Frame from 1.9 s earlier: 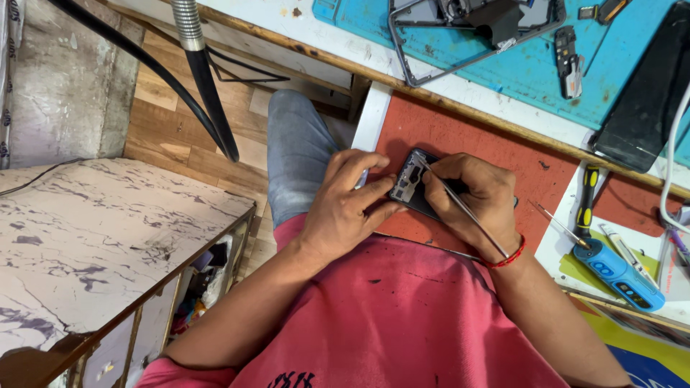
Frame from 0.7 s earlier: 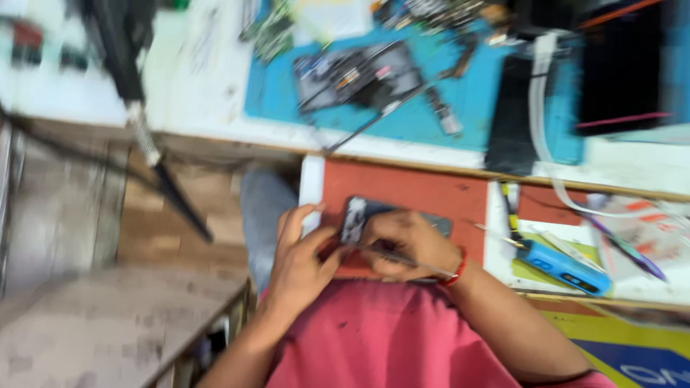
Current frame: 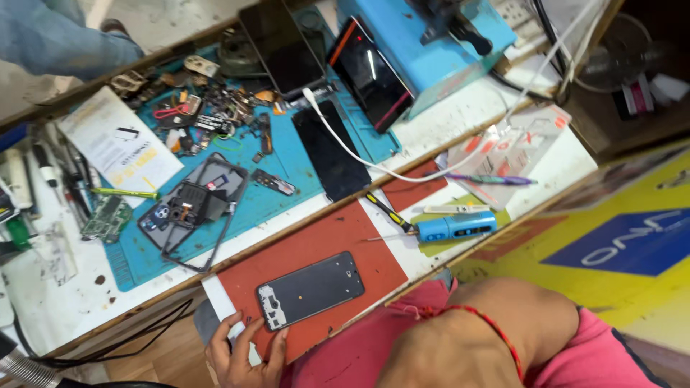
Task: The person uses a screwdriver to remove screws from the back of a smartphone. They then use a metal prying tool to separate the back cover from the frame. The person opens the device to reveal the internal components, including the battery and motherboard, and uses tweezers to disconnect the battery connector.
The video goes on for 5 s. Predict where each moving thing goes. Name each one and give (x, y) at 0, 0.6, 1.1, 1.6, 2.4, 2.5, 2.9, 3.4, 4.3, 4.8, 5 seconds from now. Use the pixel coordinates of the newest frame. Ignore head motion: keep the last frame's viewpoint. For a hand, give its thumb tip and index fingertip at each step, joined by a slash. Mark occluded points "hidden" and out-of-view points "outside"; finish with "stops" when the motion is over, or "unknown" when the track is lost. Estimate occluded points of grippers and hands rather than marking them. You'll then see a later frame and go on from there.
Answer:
metal tweezers: (377, 293) (423, 236) (684, 62) outside (674, 114) (655, 114) (550, 143) (597, 168) (319, 302) (314, 302) (312, 301)
left hand: (283, 334)/(261, 323) (282, 332)/(265, 321) (270, 274)/(254, 262) (172, 154)/(141, 137) (280, 328)/(261, 321) (280, 334)/(262, 325) (284, 344)/(265, 336) (286, 345)/(267, 335) (281, 337)/(262, 324) stops
right hand: outside/(371, 386) (397, 224)/(397, 215) outside outside (687, 67)/(679, 72) (675, 85)/(678, 85) (549, 111)/(559, 100) (573, 126)/(579, 115) (288, 304)/(287, 296) (279, 299)/(284, 297) (277, 298)/(282, 296)

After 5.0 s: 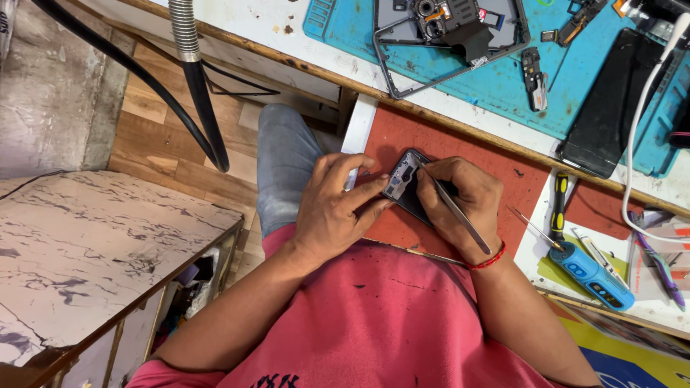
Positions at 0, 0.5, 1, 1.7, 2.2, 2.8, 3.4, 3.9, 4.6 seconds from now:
right hand: (421, 173)/(430, 176) (420, 173)/(426, 175) (425, 169)/(435, 176) (427, 166)/(435, 172) (423, 169)/(432, 174) (424, 170)/(431, 175) (422, 169)/(432, 176) (422, 169)/(429, 176) (408, 191)/(414, 193)

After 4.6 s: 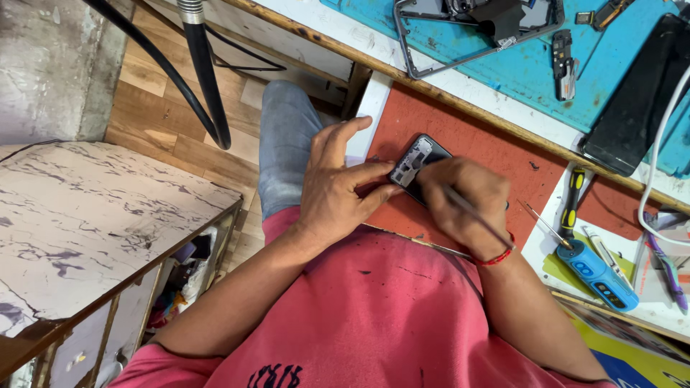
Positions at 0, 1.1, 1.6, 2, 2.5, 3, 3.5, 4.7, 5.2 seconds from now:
dark grey smartphone body: (437, 181) (444, 200) (455, 205) (454, 208) (435, 170) (424, 174) (434, 174) (427, 172) (423, 171)
metal tweezers: (470, 213) (495, 215) (562, 254) (548, 294) (498, 236) (487, 211) (506, 263) (492, 253) (489, 222)
left hand: (395, 192)/(392, 167) (397, 178)/(394, 173) (403, 178)/(405, 155) (433, 220)/(455, 180) (423, 199)/(422, 181) (402, 214)/(411, 202) (425, 216)/(450, 159) (437, 208)/(434, 143) (433, 209)/(433, 146)
right hand: (422, 180)/(428, 183) (445, 223)/(444, 219) (502, 258)/(499, 253) (534, 255)/(528, 243) (469, 200)/(480, 171) (459, 196)/(467, 170) (489, 220)/(495, 216) (476, 215)/(489, 220) (473, 181)/(485, 181)

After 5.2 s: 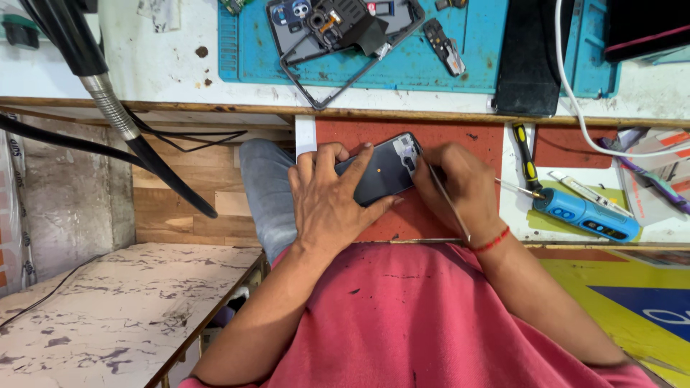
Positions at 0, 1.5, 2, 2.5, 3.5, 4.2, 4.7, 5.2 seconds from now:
metal tweezers: (445, 197) (477, 232) (461, 224) (395, 177) (387, 178) (381, 176) (396, 189) (469, 233)
left hand: (394, 203)/(369, 148) (411, 232)/(389, 177) (409, 231)/(389, 178) (409, 228)/(381, 184) (405, 228)/(379, 187) (404, 230)/(379, 190) (404, 232)/(378, 193) (405, 224)/(382, 187)
right hand: (418, 166)/(427, 162) (448, 204)/(455, 207) (429, 197)/(435, 192) (379, 159)/(380, 150) (362, 155)/(360, 146) (364, 152)/(362, 143) (375, 157)/(381, 155) (443, 192)/(452, 196)

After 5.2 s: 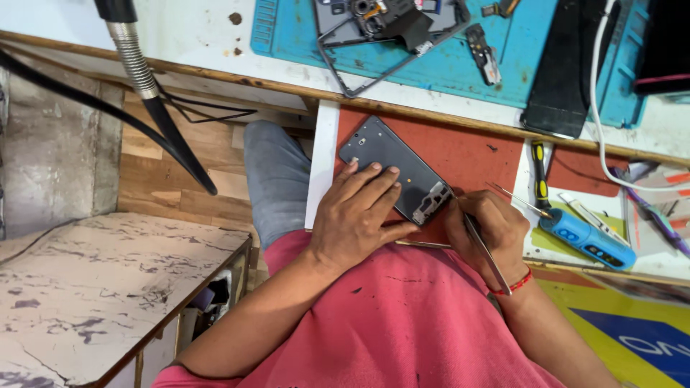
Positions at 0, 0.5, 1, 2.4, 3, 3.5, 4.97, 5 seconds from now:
dark grey smartphone body: (396, 170) (403, 183) (424, 170) (450, 177) (447, 205) (435, 219) (420, 176) (422, 161)
metal tweezers: (481, 244) (531, 270) (551, 234) stops
purple toothbrush: (653, 217) (653, 217) (658, 217) (509, 190) (540, 154) (531, 170) (495, 152) (493, 152)
left hand: (412, 226)/(395, 187) (402, 219)/(417, 158) (415, 205)/(409, 136) (430, 165)/(441, 136) (448, 195)/(463, 186) (440, 206)/(451, 198) (415, 156)/(432, 130) (412, 161)/(429, 135)
right hand: (453, 201)/(462, 206) (499, 251)/(487, 229) (649, 232)/(680, 212) (484, 209)/(491, 196) (551, 184)/(523, 151) (547, 188)/(527, 164) (492, 197)/(471, 177) (494, 188)/(474, 169)

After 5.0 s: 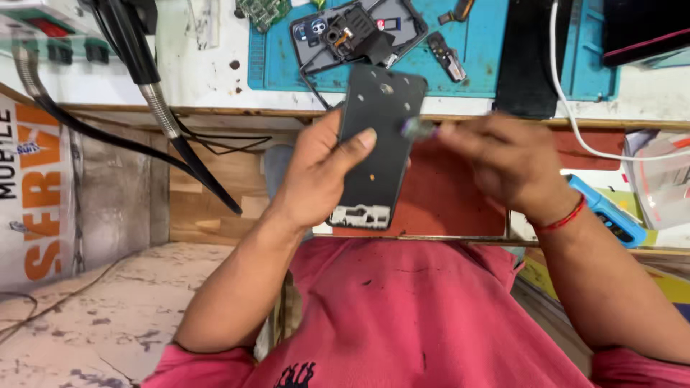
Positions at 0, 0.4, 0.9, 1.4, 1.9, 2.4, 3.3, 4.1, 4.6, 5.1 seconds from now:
dark grey smartphone body: (376, 148) (340, 102) (323, 106) (364, 86) (364, 100) (381, 139) (339, 144) (363, 139) (364, 149) (400, 175)
purple toothbrush: (459, 134) (440, 168) (419, 207) (477, 157) (463, 164) (457, 158) (405, 233) (425, 215) (492, 130) (496, 183)
left hand: (365, 148)/(380, 125) (319, 92)/(370, 46) (298, 106)/(331, 48) (347, 91)/(407, 54) (359, 101)/(408, 76) (367, 142)/(415, 107) (272, 125)/(356, 98) (298, 108)/(378, 92) (292, 131)/(380, 100) (317, 226)/(352, 122)
right hand: (462, 166)/(432, 149) (449, 186)/(417, 161) (445, 197)/(413, 174) (487, 163)/(454, 155) (480, 175)/(430, 163) (463, 169)/(435, 161) (420, 249)/(388, 222) (431, 215)/(380, 182) (495, 154)/(483, 124) (431, 189)/(429, 169)

